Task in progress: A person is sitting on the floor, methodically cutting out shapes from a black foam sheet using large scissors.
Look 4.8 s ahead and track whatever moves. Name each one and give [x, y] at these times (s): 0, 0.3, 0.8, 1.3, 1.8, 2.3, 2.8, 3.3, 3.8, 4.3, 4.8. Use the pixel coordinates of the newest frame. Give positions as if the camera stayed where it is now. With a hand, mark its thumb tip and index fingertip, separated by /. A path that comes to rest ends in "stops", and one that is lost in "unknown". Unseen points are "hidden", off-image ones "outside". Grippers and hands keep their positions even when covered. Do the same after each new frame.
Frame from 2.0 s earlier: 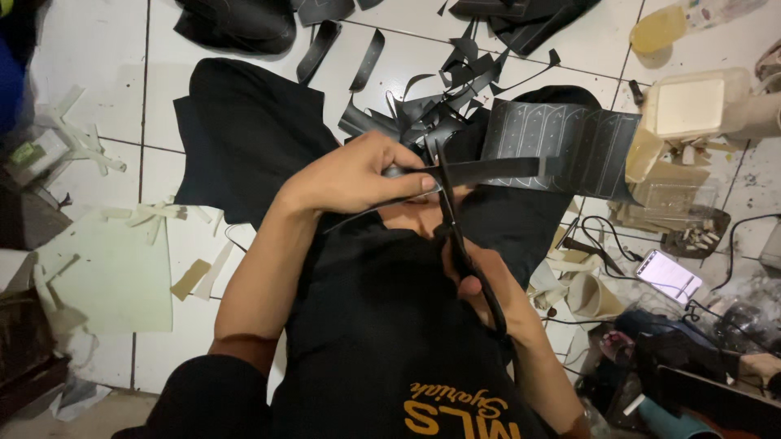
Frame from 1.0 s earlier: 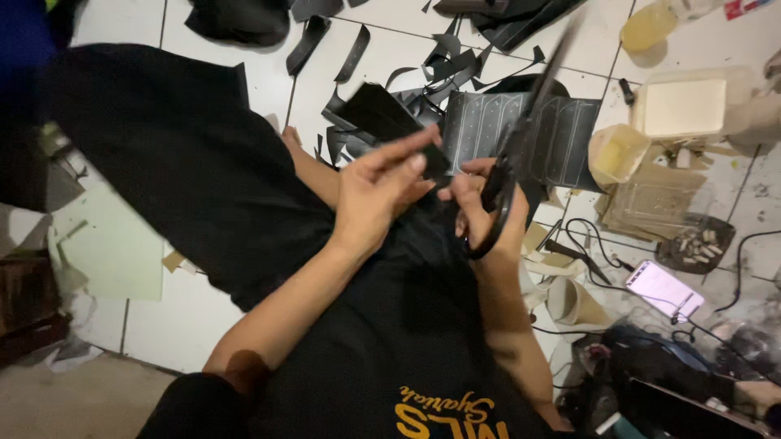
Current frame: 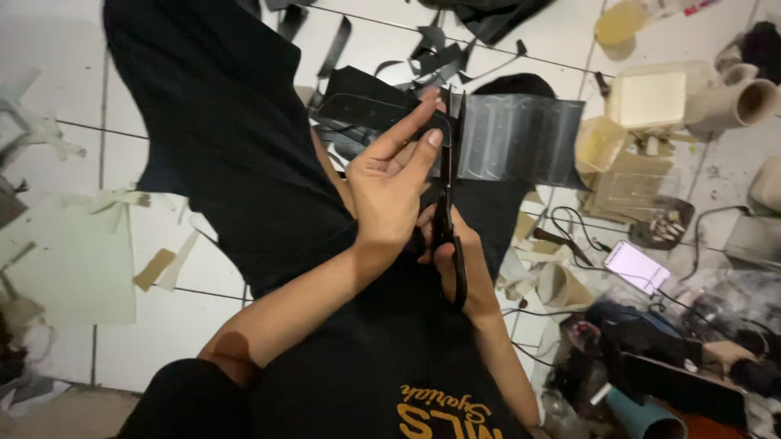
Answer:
large black scissors: [447, 205] [420, 191] [389, 187] [383, 190] [388, 196] [378, 197] [381, 200] [387, 204] [392, 203] [393, 206] [392, 209]
black foam strip: [381, 107] [346, 104] [300, 99] [292, 102] [293, 96] [303, 83] [321, 79] [333, 74] [340, 92] [343, 109] [341, 114]
left hand: [433, 134]/[428, 99] [402, 130]/[396, 95] [356, 118]/[347, 86] [349, 122]/[341, 87] [346, 123]/[339, 90] [344, 126]/[328, 84] [345, 128]/[333, 79] [343, 130]/[339, 72] [346, 137]/[341, 79] [343, 138]/[332, 75] [345, 138]/[334, 79]
right hand: [449, 249]/[418, 229] [413, 243]/[392, 209] [379, 234]/[371, 206] [373, 234]/[374, 235] [378, 232]/[381, 248] [369, 241]/[375, 249] [372, 243]/[372, 243] [379, 251]/[387, 257] [378, 241]/[383, 257] [379, 248]/[383, 255] [375, 241]/[389, 258]

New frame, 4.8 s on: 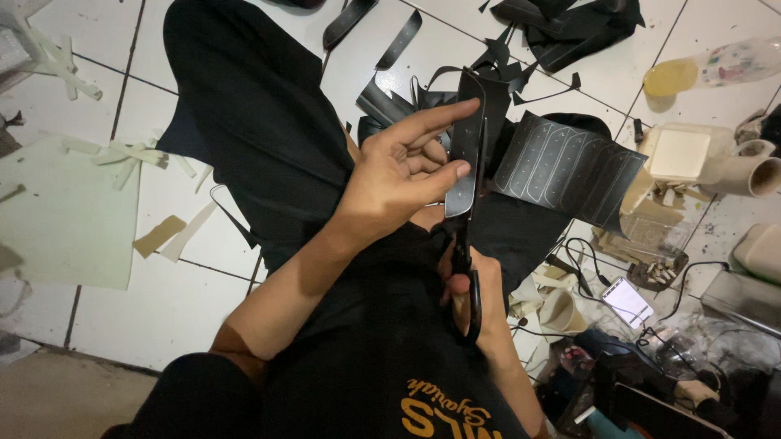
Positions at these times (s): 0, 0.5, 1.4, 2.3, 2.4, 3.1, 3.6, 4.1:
large black scissors: [465, 232] [469, 244] [477, 231] [467, 228] [467, 228] [504, 211] [483, 215] [481, 211]
black foam strip: [471, 141] [469, 171] [463, 198] [421, 204] [417, 203] [427, 106] outside [351, 21]
left hand: [467, 166]/[473, 106] [470, 169]/[474, 106] [467, 189]/[476, 125] [464, 154]/[455, 174] [461, 154]/[454, 174] [411, 70]/[409, 74] [344, 14]/[348, 13] [332, 45]/[317, 43]
right hand: [447, 263]/[450, 278] [447, 252]/[443, 265] [474, 274]/[436, 248] [444, 262]/[444, 284] [447, 272]/[449, 282] [500, 235]/[473, 257] [479, 224]/[459, 253] [466, 230]/[461, 253]

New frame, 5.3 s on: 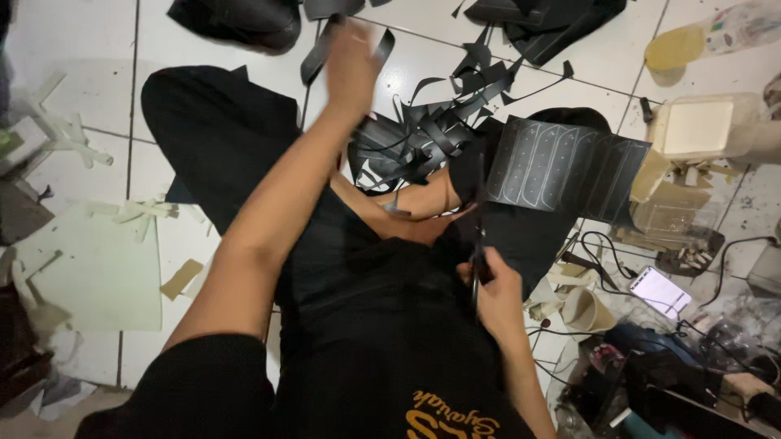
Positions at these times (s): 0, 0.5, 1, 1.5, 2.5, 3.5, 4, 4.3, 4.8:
large black scissors: [477, 238] [550, 253] [521, 284] [522, 256] [521, 252] [522, 249] [518, 245] [514, 240] [512, 236]
black foam sheet with traced outlines: [566, 171] [566, 171] [584, 153] [585, 154] [585, 155] [585, 157] [584, 160] [578, 165] [575, 169]
left hand: [370, 55]/[361, 37] [447, 139]/[466, 141] [527, 181]/[538, 151] [530, 191]/[548, 143] [532, 193]/[550, 151] [532, 193]/[549, 150] [529, 194]/[546, 150] [523, 177]/[536, 136] [522, 182]/[533, 143]
right hand: [466, 271]/[469, 273] [524, 277]/[525, 271] [521, 303]/[496, 302] [519, 281]/[486, 280] [515, 280]/[495, 279] [520, 276]/[495, 283] [517, 269]/[488, 279] [510, 266]/[483, 276] [511, 262]/[481, 279]

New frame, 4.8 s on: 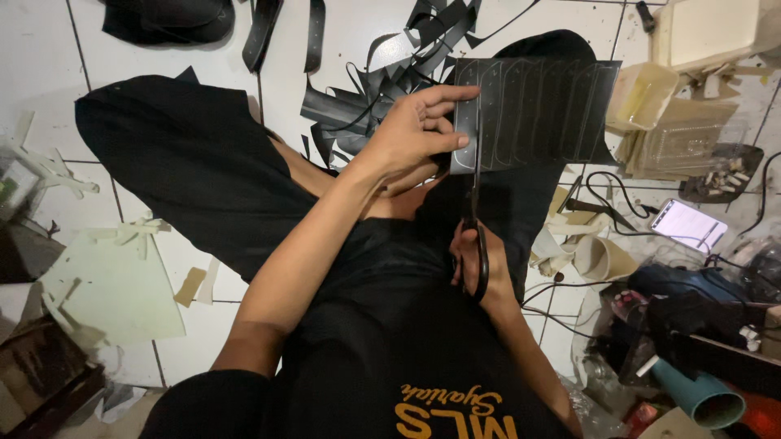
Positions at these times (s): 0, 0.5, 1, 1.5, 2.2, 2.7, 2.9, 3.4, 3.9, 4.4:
large black scissors: [475, 201] [474, 201] [472, 199] [477, 199] [542, 144] [527, 138] [457, 183] [410, 227] [419, 232] [415, 230]
black foam sheet with traced outlines: [532, 113] [532, 124] [529, 126] [535, 133] [530, 141] stops
black foam strip: hidden hidden hidden hidden [413, 212] [402, 178] [281, 134] [286, 143] [295, 136] [304, 128]
left hand: [470, 142]/[477, 94] [472, 135]/[475, 83] [470, 139]/[468, 82] [473, 145]/[472, 89] [442, 211]/[443, 158] [409, 201]/[406, 157] [362, 154]/[352, 119] [362, 173]/[357, 127] [369, 172]/[370, 124] [374, 168]/[363, 124]
right hand: [470, 233]/[454, 251] [471, 225]/[454, 245] [471, 215]/[452, 251] [476, 199]/[455, 241] [477, 192]/[481, 182] [438, 177]/[450, 171] [442, 236]/[415, 206] [403, 301]/[409, 265] [417, 301]/[420, 271] [414, 309]/[417, 274]

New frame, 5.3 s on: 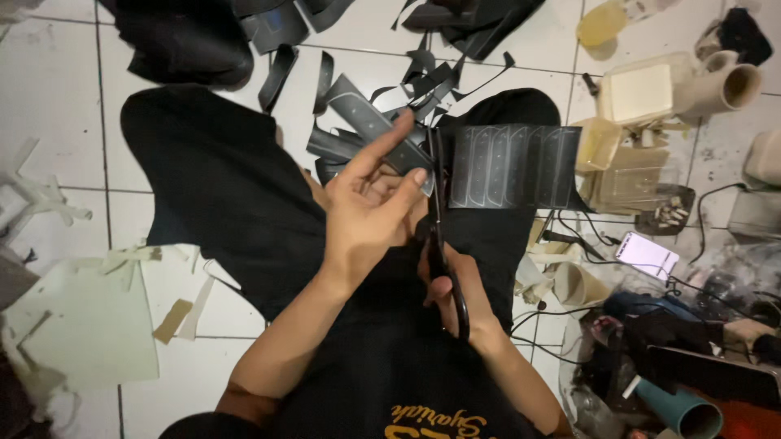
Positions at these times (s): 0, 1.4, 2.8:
black foam strip: [381, 132] [408, 126] [416, 182]

